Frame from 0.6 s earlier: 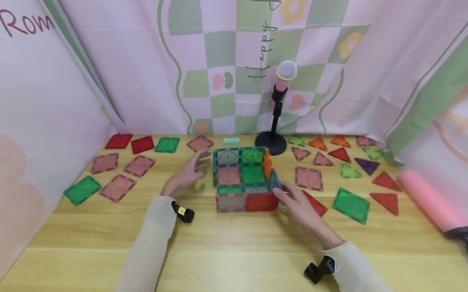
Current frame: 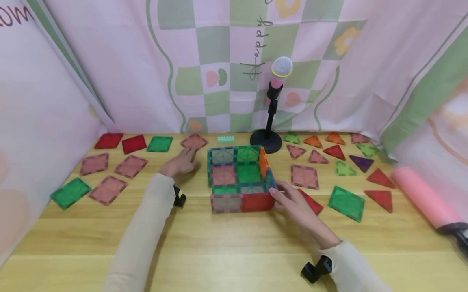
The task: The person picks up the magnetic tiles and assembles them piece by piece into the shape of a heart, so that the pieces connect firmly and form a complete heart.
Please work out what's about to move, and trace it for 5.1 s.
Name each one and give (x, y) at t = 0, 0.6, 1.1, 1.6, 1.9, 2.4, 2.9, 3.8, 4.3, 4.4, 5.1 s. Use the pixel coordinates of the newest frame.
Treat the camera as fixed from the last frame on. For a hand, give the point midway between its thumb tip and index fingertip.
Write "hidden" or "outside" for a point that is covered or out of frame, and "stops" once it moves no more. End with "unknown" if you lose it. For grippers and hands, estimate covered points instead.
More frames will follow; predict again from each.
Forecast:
pink square magnetic tile: (194, 143) (188, 156) (191, 155) (191, 164) (193, 176) (205, 191) (209, 190) (205, 189) stops
red square magnetic tile: (308, 202) (308, 202) (308, 202) (308, 202) (308, 202) (308, 202) (308, 202) (308, 202) (300, 208) (300, 208) (293, 207)
left hand: (209, 153) (202, 171) (206, 158) (206, 164) (207, 174) (215, 182) (219, 185) (219, 182) (217, 180) stops
right hand: (281, 185) (280, 184) (281, 184) (280, 184) (280, 183) (280, 184) (280, 184) (275, 186) (300, 191) (305, 194) (303, 205)

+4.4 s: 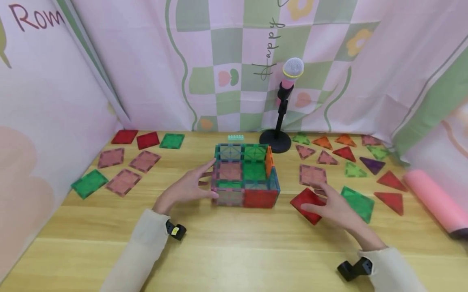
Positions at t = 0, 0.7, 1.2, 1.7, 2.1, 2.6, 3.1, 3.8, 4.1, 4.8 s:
red square magnetic tile: (309, 206) (301, 205) (297, 201) (280, 152) (258, 152) stops
pink square magnetic tile: (123, 182) (123, 182) (123, 182) (123, 182) (123, 182) (123, 182) (123, 182) (125, 178) (128, 175) (171, 155)
left hand: (226, 176) (227, 176) (227, 176) (227, 176) (226, 175) (227, 176) (225, 176) (143, 174) (145, 184) (189, 157)
right hand: (314, 193) (312, 204) (308, 199) (290, 153) (269, 150) stops

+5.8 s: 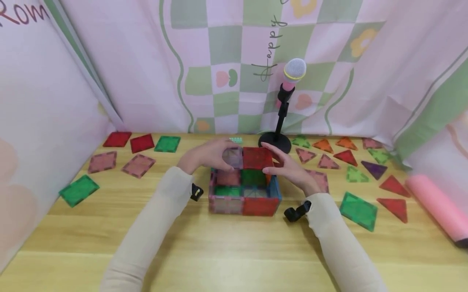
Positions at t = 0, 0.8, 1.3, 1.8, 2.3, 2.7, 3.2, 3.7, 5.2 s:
pink square magnetic tile: (138, 165) (138, 165) (138, 165) (140, 164) (147, 168) (161, 171) (186, 167) (243, 179) (260, 182)
left hand: (247, 158) (247, 157) (188, 155) (155, 164) (162, 170) (174, 173) (202, 168) (255, 180) (228, 174)

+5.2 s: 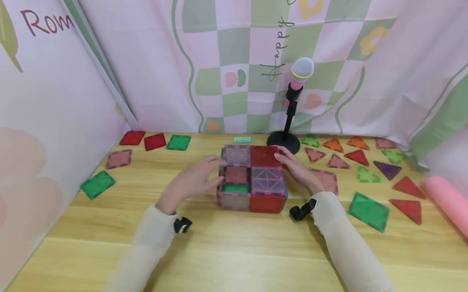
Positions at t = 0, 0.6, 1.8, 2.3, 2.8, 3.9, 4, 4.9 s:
green square magnetic tile: (98, 184) (98, 184) (117, 190) (144, 178) (171, 174) (239, 178) (238, 179) (235, 180)
left hand: (235, 172) (138, 172) (133, 185) (159, 176) (187, 172) (253, 178) (253, 179) (239, 172)

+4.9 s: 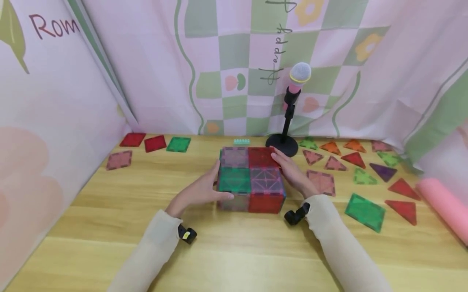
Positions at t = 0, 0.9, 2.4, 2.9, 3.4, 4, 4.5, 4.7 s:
multicolored magnetic tile box: (250, 179) (250, 179) (231, 176) (211, 166) (206, 158) stops
red square magnetic tile: (263, 157) (263, 157) (245, 154) (225, 146) (221, 139) stops
pink square magnetic tile: (235, 157) (234, 157) (217, 155) (199, 147) (197, 139) stops
pink square magnetic tile: (266, 180) (266, 180) (247, 177) (225, 167) (221, 157) stops
green square magnetic tile: (235, 180) (234, 180) (216, 177) (195, 166) (192, 157) stops
left hand: (239, 173) (236, 178) (217, 176) (198, 167) (194, 158) stops
right hand: (282, 149) (282, 179) (264, 179) (242, 170) (239, 163) (270, 164) (329, 156) (337, 164)

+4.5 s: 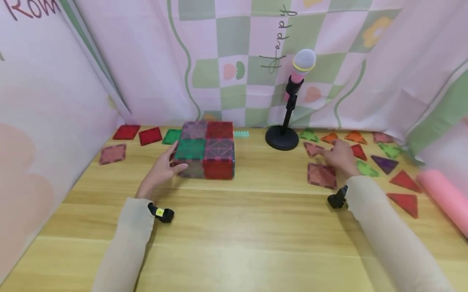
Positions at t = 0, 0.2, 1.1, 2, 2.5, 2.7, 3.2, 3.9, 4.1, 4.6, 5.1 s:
pink triangular magnetic tile: (331, 156) (329, 156) (333, 155) (281, 166) (259, 172) (259, 176) (254, 179) stops
pink triangular magnetic tile: (312, 149) (312, 149) (312, 149) (312, 149) (312, 149) (312, 149) (312, 149) (310, 147) (311, 148) (313, 146) (302, 154)
left hand: (192, 152) (192, 152) (192, 153) (215, 158) (257, 169) (263, 171) (262, 182) (262, 176) (258, 169) (262, 179) (263, 178)
right hand: (331, 149) (339, 158) (344, 151) (292, 163) (272, 171) (267, 176) (267, 180) (316, 145) (317, 151) (320, 147) (311, 150)

